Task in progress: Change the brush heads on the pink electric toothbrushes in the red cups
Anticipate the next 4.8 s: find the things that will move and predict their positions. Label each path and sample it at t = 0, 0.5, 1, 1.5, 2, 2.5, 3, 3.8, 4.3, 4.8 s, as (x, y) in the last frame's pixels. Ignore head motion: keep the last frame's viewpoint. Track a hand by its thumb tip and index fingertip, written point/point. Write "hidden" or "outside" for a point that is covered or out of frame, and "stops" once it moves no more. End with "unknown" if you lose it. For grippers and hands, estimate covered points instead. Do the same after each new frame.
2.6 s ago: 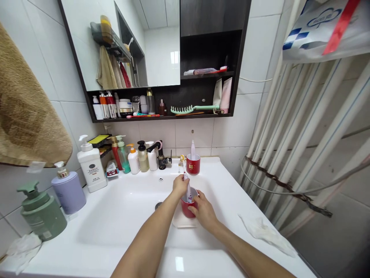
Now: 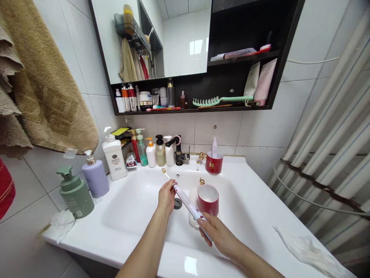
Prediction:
pink Hello Kitty electric toothbrush: (191, 208) (193, 212) (201, 197) (206, 191) (203, 194) (198, 201) stops
yellow-bristled brush head: (166, 173) (160, 174) (173, 170) (183, 167) (192, 165) stops
white brush head with dark bristles: (197, 164) (197, 164) (197, 164) (191, 165) (183, 165) (174, 166) (174, 165) (178, 164) (179, 163) (181, 163)
left hand: (172, 180)/(173, 181) (169, 178)/(171, 179) (195, 170)/(194, 170) (199, 166)/(198, 166) unknown
right hand: (197, 217)/(201, 228) (199, 216)/(202, 228) (208, 208)/(201, 208) (212, 202)/(202, 199) (211, 205)/(203, 206) (204, 211)/(206, 221) (204, 211)/(203, 221) (203, 211)/(199, 218) (203, 211)/(200, 220) (202, 212)/(203, 223)

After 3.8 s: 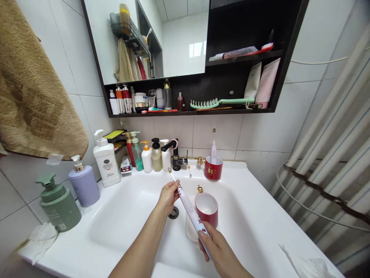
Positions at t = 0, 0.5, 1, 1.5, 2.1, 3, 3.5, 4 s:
pink Hello Kitty electric toothbrush: (193, 217) (193, 216) (194, 218) (194, 216) (191, 219) (192, 220) (194, 221) (197, 224)
pink electric toothbrush: (213, 153) (213, 153) (213, 153) (213, 153) (213, 154) (221, 152) stops
white brush head with dark bristles: (171, 173) (173, 172) (174, 172) (176, 169) (173, 167) (172, 167) (174, 168) (185, 166)
left hand: (180, 180)/(179, 187) (181, 180)/(181, 187) (183, 180)/(182, 186) (181, 179)/(186, 185) (180, 179)/(183, 184) (179, 178)/(184, 183) (183, 179)/(186, 185) (190, 182)/(195, 187)
right hand: (199, 228)/(195, 234) (199, 229)/(196, 238) (198, 229)/(199, 242) (198, 228)/(193, 235) (212, 166)/(214, 165) (202, 194)/(199, 190) (190, 217)/(187, 218) (194, 212)/(189, 216)

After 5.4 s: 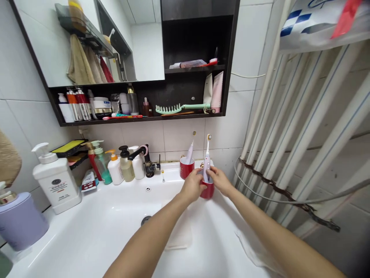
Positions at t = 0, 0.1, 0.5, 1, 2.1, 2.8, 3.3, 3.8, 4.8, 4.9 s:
red cup with gold handle: (207, 188) (210, 182) (210, 175) (208, 171) stops
pink Hello Kitty electric toothbrush: (206, 170) (210, 164) (209, 157) stops
left hand: (204, 188)/(206, 185) (208, 181)/(209, 178) (208, 172)/(209, 169) (189, 169)/(187, 165) (179, 200)/(179, 193) (174, 195)/(156, 160) (163, 189)/(189, 210) (174, 184)/(196, 214) (169, 231)/(164, 232) (170, 233)/(161, 225)
right hand: (206, 170)/(201, 168) (209, 165)/(205, 163) (207, 158)/(206, 158) (194, 149)/(199, 146) (190, 184)/(186, 178) (180, 199)/(193, 160) (209, 184)/(198, 205) (208, 185)/(213, 217) (212, 200)/(214, 215) (214, 206)/(217, 222)

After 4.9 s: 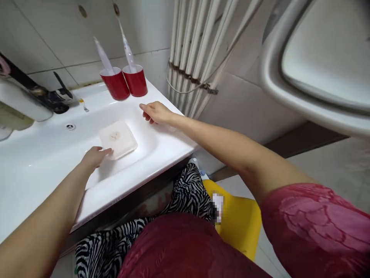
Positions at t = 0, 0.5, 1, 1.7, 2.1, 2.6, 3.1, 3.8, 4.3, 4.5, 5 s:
red cup with gold handle: (135, 80) (135, 80) (135, 80) (134, 83) (136, 98) (112, 139) (110, 136) (108, 132) stops
pink Hello Kitty electric toothbrush: (129, 56) (129, 56) (129, 56) (129, 61) (135, 73) (103, 121) (65, 128) (81, 146) (82, 147) (82, 148) (84, 151)
white brush head with dark bristles: (119, 17) hidden hidden (116, 21) (122, 24) (73, 81) outside outside (5, 121) (9, 124) (11, 126)
left hand: (112, 148)/(103, 149) (123, 149)/(107, 145) (126, 148)/(111, 144) (119, 138)/(115, 134) (111, 131)/(108, 127) (96, 111)/(93, 106) (9, 115)/(5, 111) (33, 124)/(46, 122) (24, 128)/(38, 128) (28, 130)/(39, 130) (33, 133)/(34, 131)
right hand: (139, 105)/(145, 118) (167, 128)/(167, 124) (168, 123)/(170, 125) (131, 78)/(135, 74) (133, 96)/(137, 95) (110, 138)/(112, 135) (111, 138)/(106, 130) (82, 150)/(74, 147) (81, 153)/(93, 158) stops

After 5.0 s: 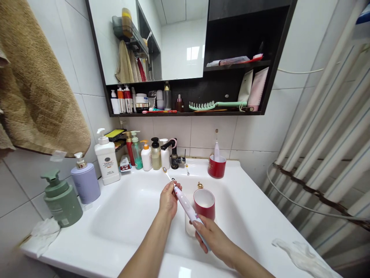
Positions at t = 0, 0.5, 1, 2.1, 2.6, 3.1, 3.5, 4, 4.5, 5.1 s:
pink Hello Kitty electric toothbrush: (190, 212) (189, 212) (189, 210) (216, 185) (225, 179) (220, 183) (201, 207) (197, 210) (198, 211) (201, 208)
yellow-bristled brush head: (187, 168) (187, 168) (187, 168) (187, 168) (188, 168) (189, 167) (170, 170) (171, 169) (172, 170) (179, 168)
white brush head with dark bristles: (166, 173) (166, 173) (165, 174) hidden (196, 169) stops
left hand: (174, 183)/(175, 182) (173, 183)/(174, 183) (173, 183)/(175, 183) (199, 173)/(198, 173) (195, 168)/(193, 169) (188, 172)/(189, 174) (177, 173)/(176, 176) (177, 174)/(176, 178) (179, 174)/(178, 179) (186, 177)/(186, 180)
right hand: (194, 219)/(194, 228) (193, 218)/(195, 230) (192, 219)/(197, 230) (215, 193)/(213, 202) (224, 187)/(222, 196) (218, 190)/(216, 200) (203, 209)/(203, 220) (201, 211)/(196, 216) (201, 210)/(196, 215) (203, 208)/(197, 213)

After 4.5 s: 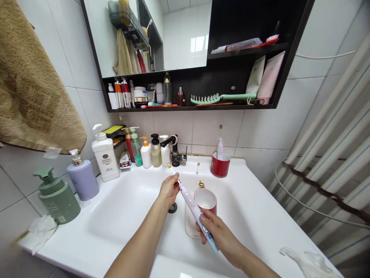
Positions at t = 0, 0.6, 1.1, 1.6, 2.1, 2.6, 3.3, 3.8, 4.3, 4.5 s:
red cup with gold handle: (206, 202) (206, 202) (206, 202) (206, 202) (206, 202) (209, 215) (248, 195) (250, 177) (243, 170) (249, 170)
red cup with gold handle: (220, 164) (220, 164) (220, 164) (220, 164) (220, 164) (220, 164) (220, 164) (220, 164) (223, 169) (217, 183)
pink Hello Kitty electric toothbrush: (197, 215) (200, 212) (200, 213) (199, 211) (205, 206) (205, 186) (242, 171) (246, 158) (245, 155) (244, 155)
pink electric toothbrush: (220, 149) (220, 149) (220, 149) (220, 149) (220, 149) (220, 149) (220, 149) (220, 149) (222, 152) (218, 167)
yellow-bristled brush head: (171, 168) (178, 167) (179, 165) (180, 164) (193, 157) (204, 151) (247, 137) (252, 134) (251, 132) (249, 132)
left hand: (178, 173)/(177, 178) (185, 176)/(185, 180) (187, 176)/(187, 179) (188, 175)/(189, 178) (193, 178)/(197, 180) (202, 216)/(205, 209) (240, 192)/(246, 192) (245, 172)/(250, 173) (224, 170)/(227, 171) (219, 187)/(223, 188)
right hand: (200, 214)/(195, 218) (202, 212)/(196, 216) (203, 212)/(200, 222) (200, 212)/(199, 221) (205, 199)/(200, 203) (205, 186)/(203, 183) (244, 171)/(240, 169) (249, 158)/(247, 156) (248, 159)/(248, 153) (229, 171)/(229, 164)

